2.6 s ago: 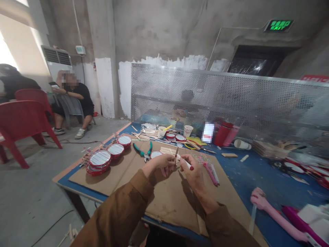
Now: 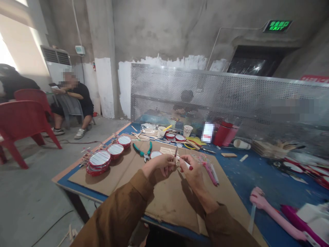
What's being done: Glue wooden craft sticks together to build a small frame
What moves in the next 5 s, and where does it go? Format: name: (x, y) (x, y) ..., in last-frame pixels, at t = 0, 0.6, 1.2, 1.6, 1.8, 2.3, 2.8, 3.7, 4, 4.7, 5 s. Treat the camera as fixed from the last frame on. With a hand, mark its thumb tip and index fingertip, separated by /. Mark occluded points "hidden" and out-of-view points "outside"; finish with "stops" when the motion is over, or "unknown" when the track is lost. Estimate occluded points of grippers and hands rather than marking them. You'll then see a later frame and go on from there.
right hand: (180, 158)/(179, 161) (181, 158)/(180, 160) (180, 158)/(179, 161) (180, 158)/(180, 161) (180, 158)/(179, 161) (181, 158)/(181, 161) (181, 157)/(181, 161) (181, 158)/(180, 161) (180, 159)/(180, 162) (180, 159)/(179, 162) (186, 156)/(186, 156)

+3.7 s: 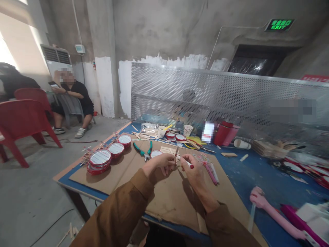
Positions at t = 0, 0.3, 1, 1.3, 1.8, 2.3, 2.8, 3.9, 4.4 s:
right hand: (181, 157)/(181, 161) (181, 158)/(180, 161) (180, 159)/(179, 161) (187, 155)/(186, 156) (184, 157)/(184, 162) (185, 156)/(183, 159) (184, 160)/(182, 163) stops

